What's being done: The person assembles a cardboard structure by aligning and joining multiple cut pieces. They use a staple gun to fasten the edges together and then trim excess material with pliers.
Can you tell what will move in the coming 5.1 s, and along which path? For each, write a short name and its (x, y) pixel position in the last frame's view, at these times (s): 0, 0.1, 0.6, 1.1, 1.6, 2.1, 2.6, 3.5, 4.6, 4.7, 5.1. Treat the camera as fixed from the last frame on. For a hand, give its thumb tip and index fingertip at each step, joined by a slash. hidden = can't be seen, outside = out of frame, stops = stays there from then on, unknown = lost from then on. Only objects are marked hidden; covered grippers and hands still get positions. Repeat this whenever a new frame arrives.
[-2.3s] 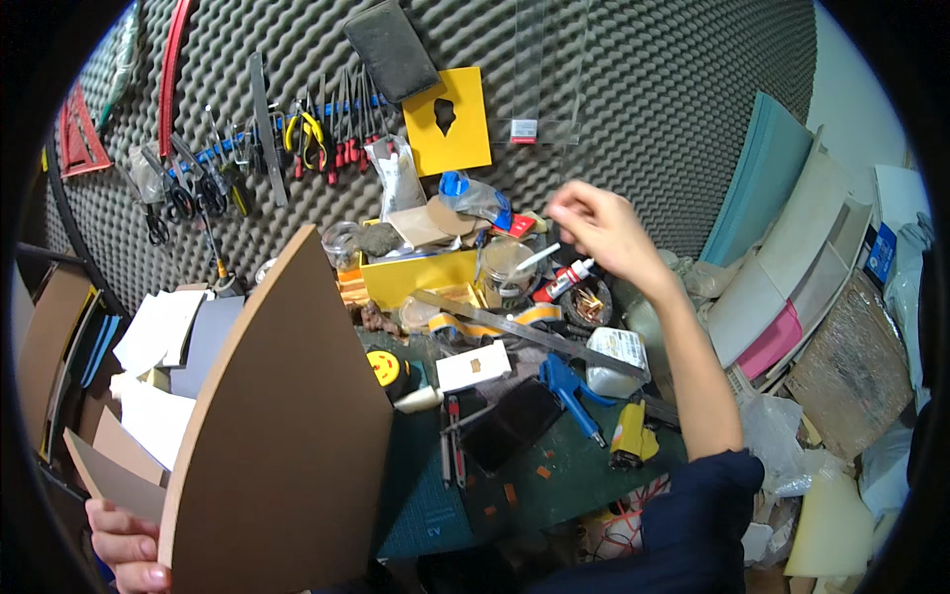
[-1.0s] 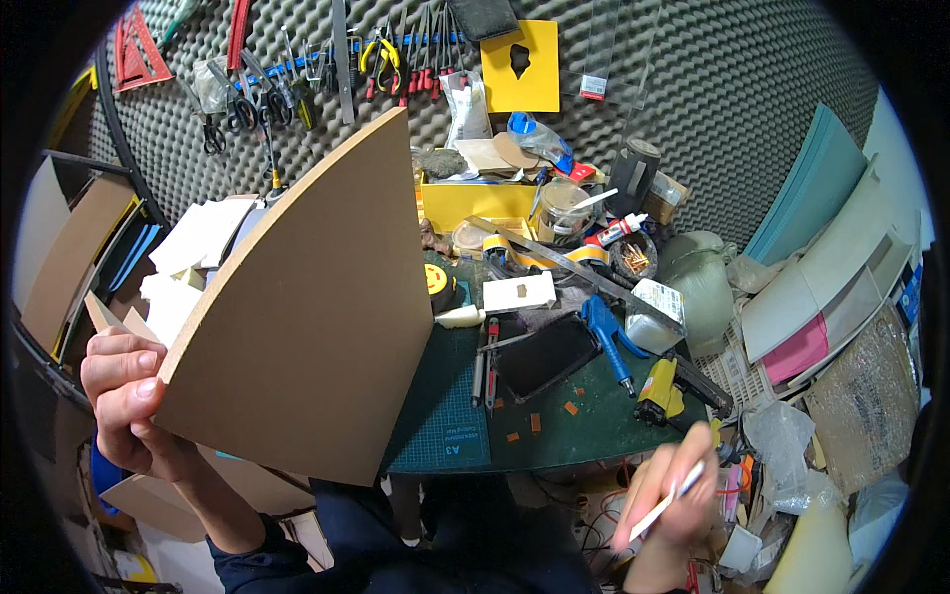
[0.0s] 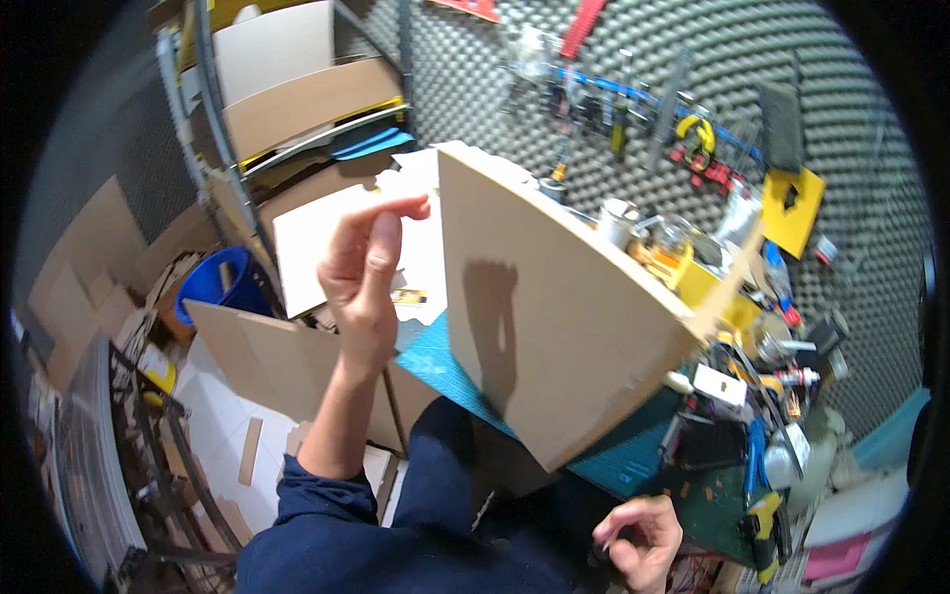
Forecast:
joined brown board panels: (572, 319) (572, 319) (572, 319) (572, 319) (572, 319) (572, 319) (572, 319) (588, 349) (607, 360) (608, 368) (587, 346)
cigarette: hidden hidden hidden hidden hidden hidden hidden (530, 149) (472, 187) (479, 186) (509, 153)
gold lighter: (411, 296) (411, 296) (414, 303) (600, 529) outside outside (725, 518) stops
yellow-handled cutting pliers: (695, 131) (695, 131) (695, 131) (695, 131) (695, 131) (695, 131) (695, 131) (695, 131) (701, 130) (741, 122) (841, 459)
left hand: (398, 222)/(418, 194) (374, 254)/(388, 242) (412, 309)/(409, 296) (592, 546)/(610, 507) (465, 390)/(474, 345) (463, 329)/(476, 283) outside (564, 234)/(572, 190) (485, 299)/(504, 243) (492, 298)/(510, 240) (547, 242)/(543, 195)
right hand: (610, 550)/(617, 516) (585, 514)/(600, 494) (545, 523)/(548, 503) (614, 557)/(615, 488) outside/(688, 593) outside (744, 518)/(738, 509) (779, 352)/(788, 343) (717, 135)/(711, 126) (756, 136)/(753, 120) (865, 408)/(856, 405)

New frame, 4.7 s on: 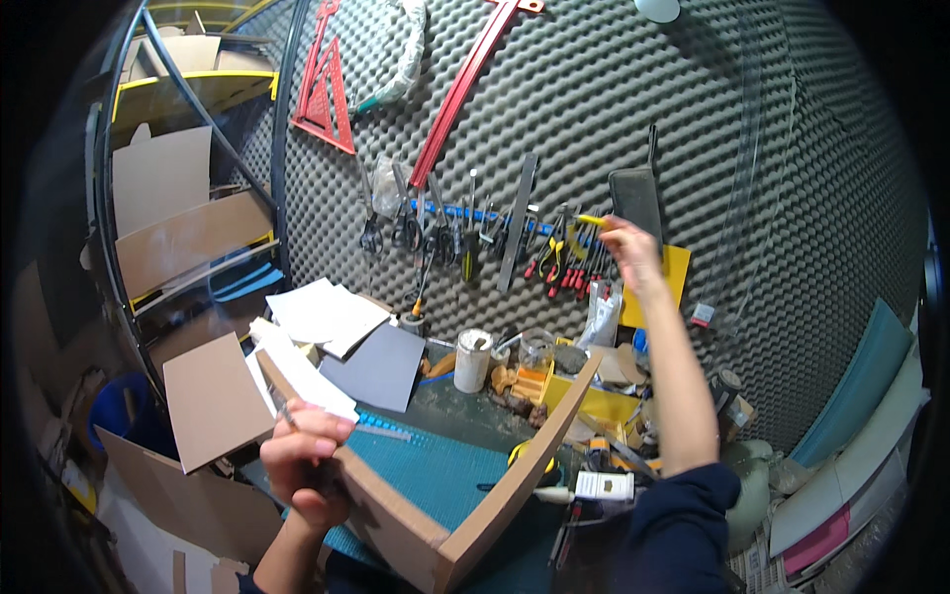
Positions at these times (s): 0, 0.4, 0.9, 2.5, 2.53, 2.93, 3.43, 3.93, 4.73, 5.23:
joined brown board panels: (438, 535) (403, 529) (313, 530) (331, 546) (334, 546) (356, 553) (358, 554) (360, 550) (350, 556) (352, 552)
cigarette: (282, 408) (299, 379) outside hidden hidden hidden hidden hidden hidden hidden
yellow-handled cutting pliers: (589, 224) (724, 552) outside outside outside outside outside outside outside outside
left hand: (301, 511)/(320, 447) (341, 457)/(335, 411) unknown
right hand: (607, 234)/(603, 217) (748, 495)/(738, 492) outside outside/(386, 583) outside/(387, 579) (449, 590)/(394, 569) (440, 584)/(407, 575) (436, 583)/(410, 592) (427, 572)/(400, 584) (406, 590)/(371, 575)

